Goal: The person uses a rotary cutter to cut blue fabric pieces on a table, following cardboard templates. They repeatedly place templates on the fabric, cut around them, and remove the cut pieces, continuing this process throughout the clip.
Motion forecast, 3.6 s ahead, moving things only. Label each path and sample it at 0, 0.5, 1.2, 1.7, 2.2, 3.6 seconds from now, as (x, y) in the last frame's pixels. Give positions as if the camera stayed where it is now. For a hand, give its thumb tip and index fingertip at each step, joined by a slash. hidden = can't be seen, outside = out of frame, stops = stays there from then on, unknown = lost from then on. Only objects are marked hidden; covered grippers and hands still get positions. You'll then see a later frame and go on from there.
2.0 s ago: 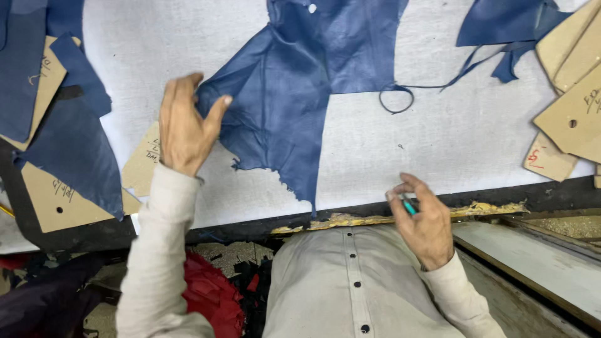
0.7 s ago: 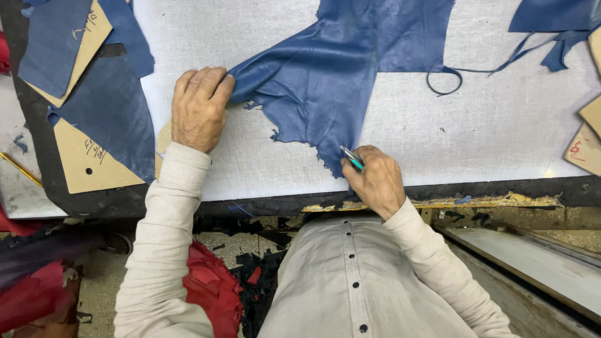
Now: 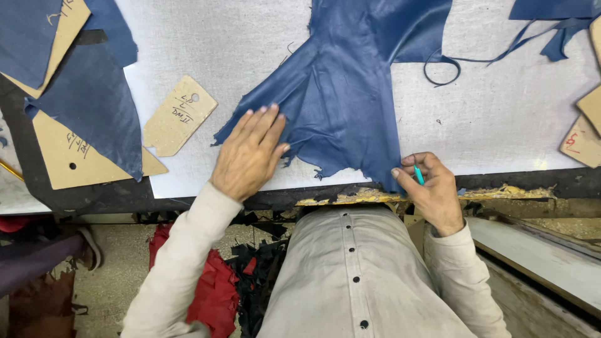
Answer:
large blue leather hide: (343, 84) (356, 84) (365, 73) (354, 80) (363, 84) (363, 31)
teal utility knife: (418, 175) (451, 162) (485, 55) stops
left hand: (284, 148)/(277, 118) (405, 190)/(400, 124) (319, 98)/(304, 84) (281, 84)/(268, 54) (283, 105)/(281, 80) (326, 161)/(288, 92)
right hand: (401, 172)/(408, 165) (431, 157)/(440, 150) (341, 135)/(344, 89) (337, 133)/(344, 77) (272, 176)/(277, 119) (412, 178)/(447, 140)

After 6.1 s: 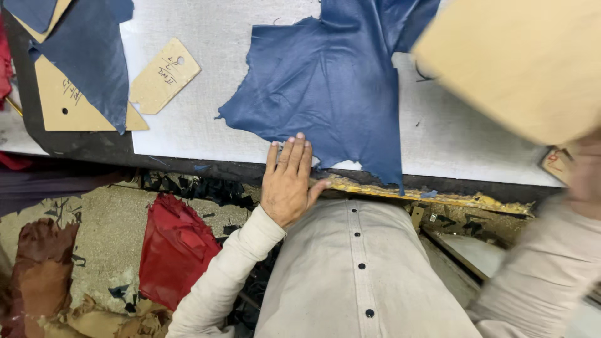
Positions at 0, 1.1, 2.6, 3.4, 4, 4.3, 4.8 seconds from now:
teal utility knife: (478, 66) (478, 66) (468, 67) (386, 174) (412, 133) (351, 69) (314, 53)
rounded rectangular cardboard template: (516, 66) (328, 112) (335, 109) (332, 113) (337, 109) stops
left hand: (329, 180)/(307, 145) (283, 145)/(276, 109) (229, 131)/(228, 121) (279, 142)/(279, 125) (326, 135)/(312, 98) (340, 156)/(320, 86) (344, 159)/(322, 90)
right hand: (589, 103)/(586, 95) (372, 166)/(378, 150) (478, 85)/(486, 73) (374, 169)/(388, 150) (407, 135)/(415, 123) (348, 77)/(355, 61) (329, 66)/(324, 49)

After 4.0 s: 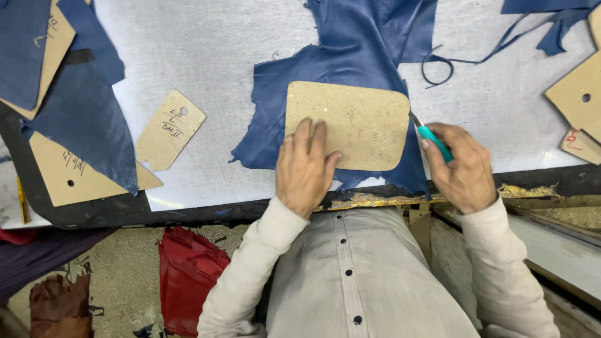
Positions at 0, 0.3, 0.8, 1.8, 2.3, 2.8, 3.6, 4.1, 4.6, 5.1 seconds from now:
teal utility knife: (432, 140) (361, 88) (321, 78) (434, 111) (413, 122) (431, 220) (372, 190) (460, 166) (441, 154) (361, 165)
rounded rectangular cardboard template: (347, 126) (345, 125) (345, 127) (339, 132) (339, 130) (345, 127) (350, 136) (341, 136) (342, 133) (370, 140)
left hand: (339, 152)/(320, 119) (354, 168)/(324, 104) (358, 169)/(326, 107) (344, 172)/(314, 113) (348, 170)/(381, 108) (354, 173)/(384, 108) (324, 132)/(373, 117) (320, 123)/(363, 117) (316, 121)/(359, 114) (389, 121)/(393, 113)
right hand: (423, 140)/(428, 127) (354, 92)/(358, 75) (332, 84)/(325, 69) (429, 118)/(431, 106) (417, 137)/(419, 120) (417, 227)/(427, 217) (333, 189)/(328, 173) (425, 183)/(411, 169) (438, 157)/(440, 147) (296, 126)/(301, 118)

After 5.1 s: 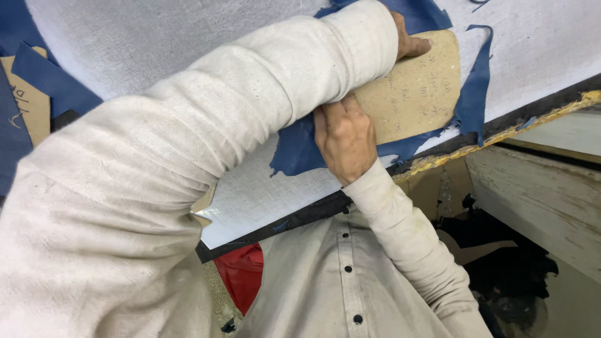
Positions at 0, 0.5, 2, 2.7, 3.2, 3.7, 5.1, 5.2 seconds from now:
teal utility knife: (412, 127) (337, 161) (486, 97) (382, 106) (389, 119) (357, 169) (433, 244) (424, 233)
rounded rectangular cardboard template: (399, 89) (401, 98) (319, 62) (358, 77) (366, 99) (329, 69) (448, 196) (472, 199)
left hand: (416, 60)/(415, 48) (397, 71)/(417, 38) (373, 134)/(364, 42) unknown
right hand: (319, 106)/(323, 96) (343, 184)/(341, 157) (495, 92)/(491, 63) (355, 108)/(368, 115) (360, 117)/(374, 128) (348, 170)/(344, 143) (449, 218)/(438, 217) (413, 223)/(418, 227)

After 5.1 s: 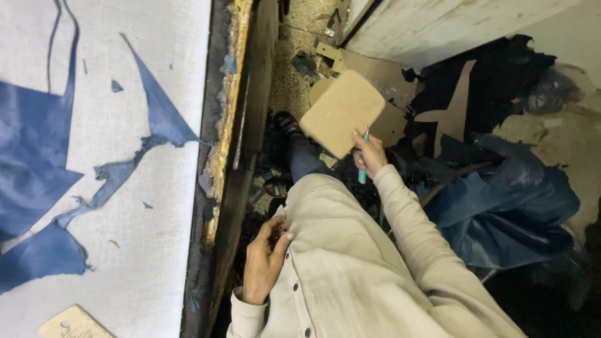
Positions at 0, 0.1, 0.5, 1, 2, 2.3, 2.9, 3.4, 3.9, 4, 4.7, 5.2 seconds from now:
large blue leather hide: (33, 155) (33, 155) (33, 155) outside outside outside outside outside outside outside (48, 227) outside
teal utility knife: (363, 160) (361, 155) (270, 79) (212, 171) (156, 194) (147, 201) (104, 242) (161, 166) (84, 67) (68, 64) (37, 120) (123, 39)
rounded rectangular cardboard template: (342, 114) (356, 96) hidden hidden hidden hidden hidden hidden hidden hidden hidden hidden
pointed blue leather strip: (164, 113) (164, 113) (164, 113) (175, 167) hidden hidden hidden hidden hidden hidden hidden hidden
small blue leather scrap: hidden hidden hidden hidden (134, 249) (149, 265) (133, 257) (139, 240) hidden hidden hidden hidden
left hand: (289, 234)/(281, 215) (290, 233)/(282, 216) (161, 229)/(151, 228) (85, 242)/(79, 250) (170, 258)/(128, 274) (186, 206)/(119, 243) (176, 228)/(123, 252) (174, 241)/(146, 250) (94, 227)/(70, 240) (84, 219)/(89, 224) (163, 299)/(156, 299) outside
right hand: (347, 132)/(345, 138) (345, 158)/(353, 155) (252, 87)/(244, 71) (215, 183)/(216, 177) (161, 204)/(140, 193) (150, 206)/(132, 202) (115, 232)/(94, 239) (162, 172)/(152, 168) (78, 93)/(66, 56) (63, 84)/(66, 57) (44, 144)/outside outside

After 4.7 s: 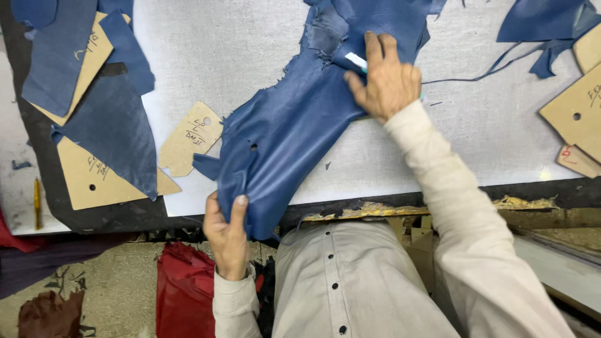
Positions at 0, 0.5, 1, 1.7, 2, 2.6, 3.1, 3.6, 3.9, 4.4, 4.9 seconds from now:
large blue leather hide: (305, 113) (367, 76) (375, 100) (378, 101) (374, 104) (370, 135) (368, 135) (364, 133) (378, 135) (378, 128) (357, 110)
teal utility knife: (371, 69) (454, 123) (540, 179) (515, 161) (524, 165) (503, 248) (494, 117) (509, 134) (473, 148) (344, 136) (307, 53)
left hand: (241, 197)/(234, 187) (140, 66)/(155, 68) (220, 107)/(209, 97) (245, 125)/(232, 99) (250, 139)/(221, 104) (262, 153)/(242, 104) (332, 153)/(298, 113) (475, 199)/(468, 132) (313, 144)/(276, 101) (315, 149)/(285, 105) (320, 149)/(286, 99)
right hand: (351, 75)/(376, 38) outside/(588, 65) (514, 173)/(538, 165) (490, 163)/(500, 170) (499, 157)/(517, 165) (487, 240)/(499, 248) (471, 124)/(493, 137) (499, 133)/(514, 126) (460, 139)/(478, 119) (328, 135)/(327, 106) (292, 68)/(306, 42)

